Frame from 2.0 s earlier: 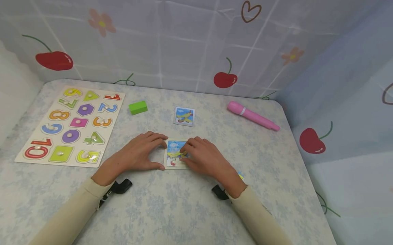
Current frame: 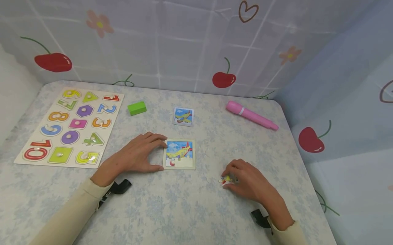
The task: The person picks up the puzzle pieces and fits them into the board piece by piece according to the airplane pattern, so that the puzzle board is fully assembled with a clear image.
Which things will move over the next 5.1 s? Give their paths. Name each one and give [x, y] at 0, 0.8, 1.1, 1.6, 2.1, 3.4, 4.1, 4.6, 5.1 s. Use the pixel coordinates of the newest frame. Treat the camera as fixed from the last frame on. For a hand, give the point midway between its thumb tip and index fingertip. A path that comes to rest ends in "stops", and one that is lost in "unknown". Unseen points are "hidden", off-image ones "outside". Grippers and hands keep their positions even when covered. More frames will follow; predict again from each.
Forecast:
yellow and red puzzle piece: [227, 180] [213, 172] [206, 169] [195, 166] [184, 164] [178, 162] stops
right hand: [226, 183] [214, 174] [207, 171] [195, 167] [183, 166] [179, 163] [180, 164] [194, 162] [212, 163]

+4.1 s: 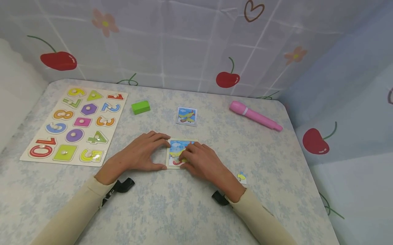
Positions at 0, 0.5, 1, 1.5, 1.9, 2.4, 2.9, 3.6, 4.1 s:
yellow and pale blue puzzle piece: [242, 178] [242, 178] [242, 178] [242, 178] [242, 178] [242, 179] [238, 177] [219, 168] [207, 165]
right hand: [183, 164] [197, 162] [215, 163] [229, 170] [238, 174] [241, 182] [238, 179] [218, 171] [207, 168]

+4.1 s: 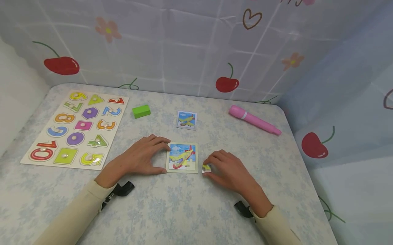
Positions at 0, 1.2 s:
yellow and pale blue puzzle piece: [206, 168] [191, 164]
right hand: [206, 171] [190, 167]

